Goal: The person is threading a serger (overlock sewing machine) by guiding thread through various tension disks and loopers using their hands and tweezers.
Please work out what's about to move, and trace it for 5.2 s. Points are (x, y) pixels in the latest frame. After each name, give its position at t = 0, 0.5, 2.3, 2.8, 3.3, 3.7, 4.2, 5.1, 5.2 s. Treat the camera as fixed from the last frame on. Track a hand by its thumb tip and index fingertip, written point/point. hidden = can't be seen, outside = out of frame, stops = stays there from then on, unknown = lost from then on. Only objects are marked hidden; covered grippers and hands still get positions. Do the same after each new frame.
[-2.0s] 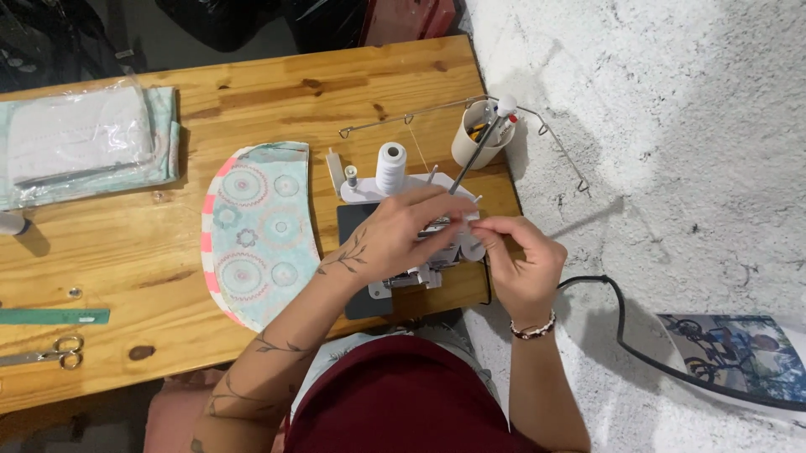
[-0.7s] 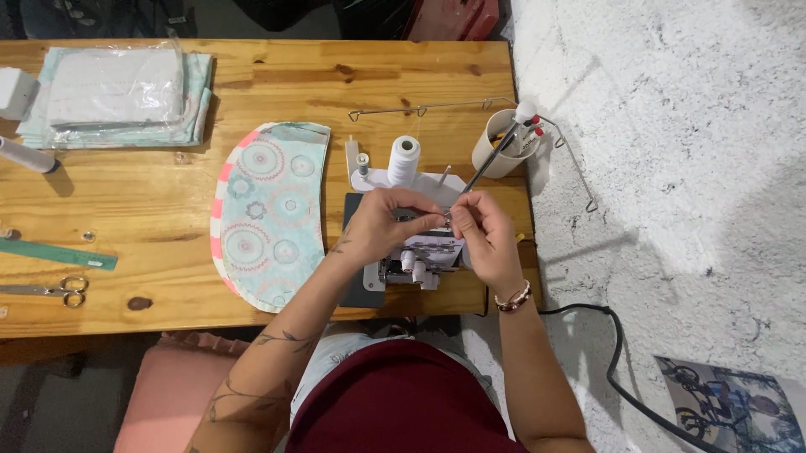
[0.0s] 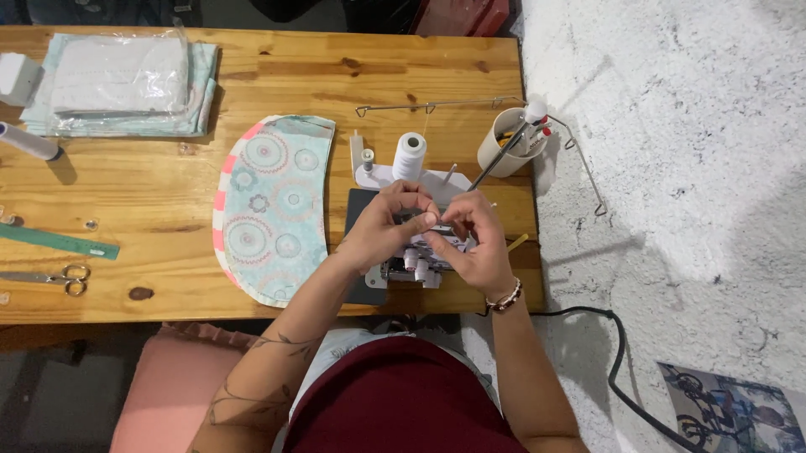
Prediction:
white thread cone with blue core: (28, 141) (28, 141) (28, 141) (28, 141) (28, 141) (10, 158) (48, 176) (495, 229) (511, 211)
right hand: (430, 231)/(446, 219) (462, 215)/(462, 219) (278, 214)/(289, 220) (121, 241)/(119, 238) (32, 155)/outside (25, 154)/(2, 142) (74, 162)/(76, 167) (527, 279)/(545, 288) (550, 251)/(562, 257)

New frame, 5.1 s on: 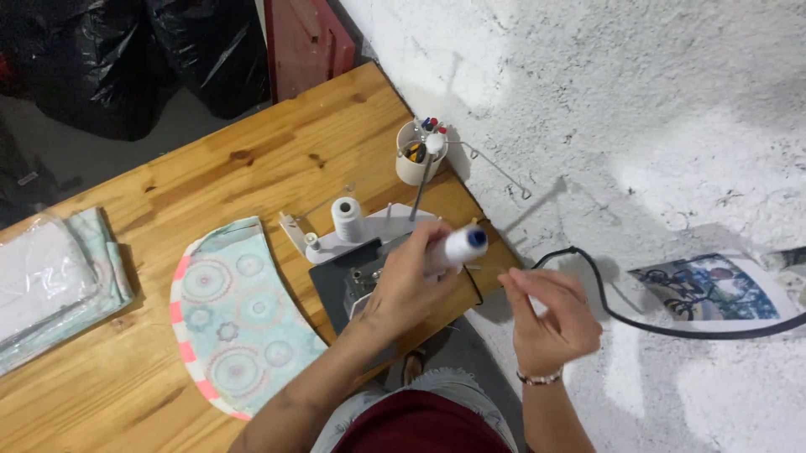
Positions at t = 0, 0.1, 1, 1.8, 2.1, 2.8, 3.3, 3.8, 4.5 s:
white thread cone with blue core: (456, 248) (456, 221) (445, 216) stops
left hand: (456, 272)/(451, 238) (461, 237)/(462, 195) (485, 188)/(487, 183) (480, 191)/(482, 179) (469, 193)/(465, 173) (466, 171)/(454, 152) (478, 159)/(467, 147) (462, 164)/(462, 157) (447, 238)/(450, 231)
right hand: (503, 274)/(521, 276) (506, 240)/(518, 240) (492, 185)/(501, 180) (476, 189)/(468, 183) (474, 165)/(480, 161) (469, 131)/(474, 128) (472, 154)/(474, 132) (470, 146)/(481, 132) (461, 218)/(452, 220)

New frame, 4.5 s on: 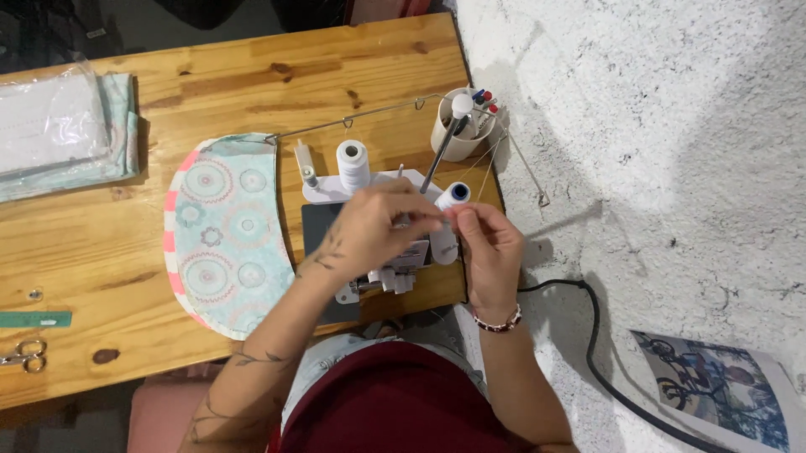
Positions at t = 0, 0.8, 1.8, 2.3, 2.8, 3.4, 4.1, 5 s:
left hand: (437, 223)/(442, 216) (365, 250)/(368, 243) (390, 253)/(394, 240) (453, 240)/(460, 235) (440, 254)/(444, 256) (439, 254)/(443, 256) (430, 245)/(434, 245) (432, 245)/(434, 239)
right hand: (463, 207)/(454, 206) (417, 232)/(417, 231) (439, 223)/(437, 229) (465, 232)/(467, 240) (455, 246)/(462, 246) (445, 257)/(478, 251) (459, 255)/(468, 254) (446, 239)/(435, 241)

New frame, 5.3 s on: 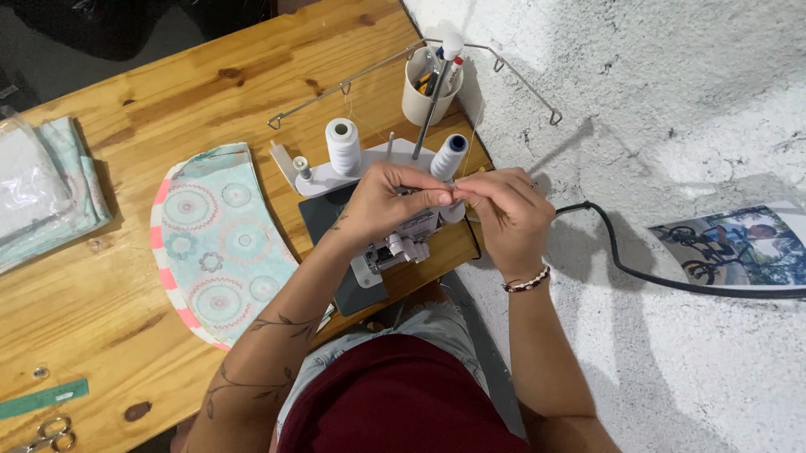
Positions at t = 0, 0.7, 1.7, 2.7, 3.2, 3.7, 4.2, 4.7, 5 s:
left hand: (457, 198)/(456, 190) (453, 211)/(454, 203) (453, 211)/(449, 202) (423, 179)/(423, 170) (451, 204)/(462, 194) (442, 175)/(443, 182) (439, 196)/(440, 187) (431, 200)/(430, 189) (435, 199)/(431, 193)
right hand: (460, 182)/(454, 184) (457, 189)/(448, 195) (466, 180)/(461, 189) (476, 182)/(474, 189) (482, 184)/(479, 190) (444, 193)/(444, 203) (446, 187)/(440, 186) (438, 187)/(435, 181) (439, 187)/(437, 185)

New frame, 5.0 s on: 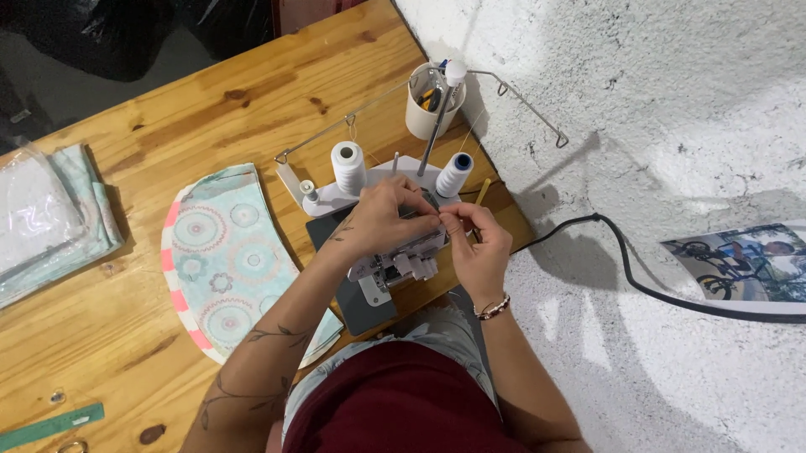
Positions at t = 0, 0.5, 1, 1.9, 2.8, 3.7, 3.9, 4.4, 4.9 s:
left hand: (441, 221)/(437, 215) (433, 212)/(429, 217) (427, 214)/(427, 216) (430, 217)/(428, 215) (423, 219)/(429, 223) (435, 236)/(434, 224) (434, 234)/(432, 224) (436, 217)/(432, 215) (429, 210)/(428, 204)
right hand: (444, 209)/(442, 208) (447, 211)/(440, 216) (442, 206)/(433, 207) (449, 213)/(441, 208) (440, 225)/(434, 228) (440, 229)/(434, 231) (439, 231)/(434, 232) (447, 221)/(447, 209) (430, 212)/(432, 212)

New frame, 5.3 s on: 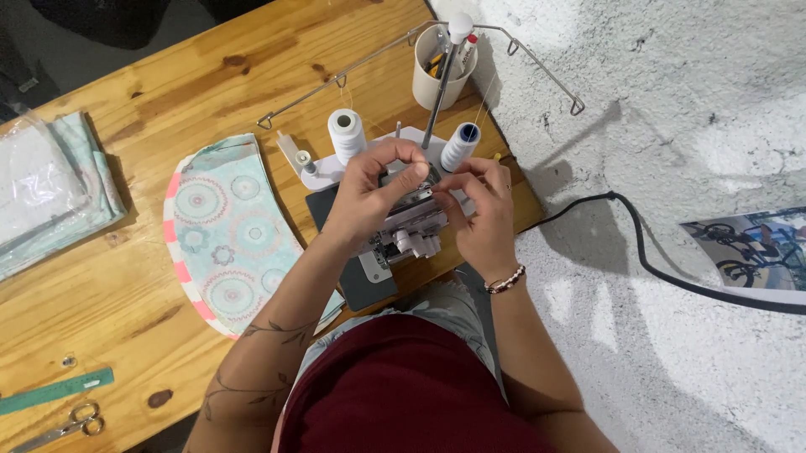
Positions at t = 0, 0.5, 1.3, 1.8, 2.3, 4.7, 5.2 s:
left hand: (428, 166)/(428, 166) (433, 161)/(436, 169) (424, 151)/(429, 162) (438, 155)/(439, 162) (476, 183)/(483, 168) outside outside
right hand: (438, 186)/(441, 191) (442, 183)/(447, 192) (465, 170)/(463, 181) (487, 171)/(474, 158) (460, 177)/(468, 168) unknown

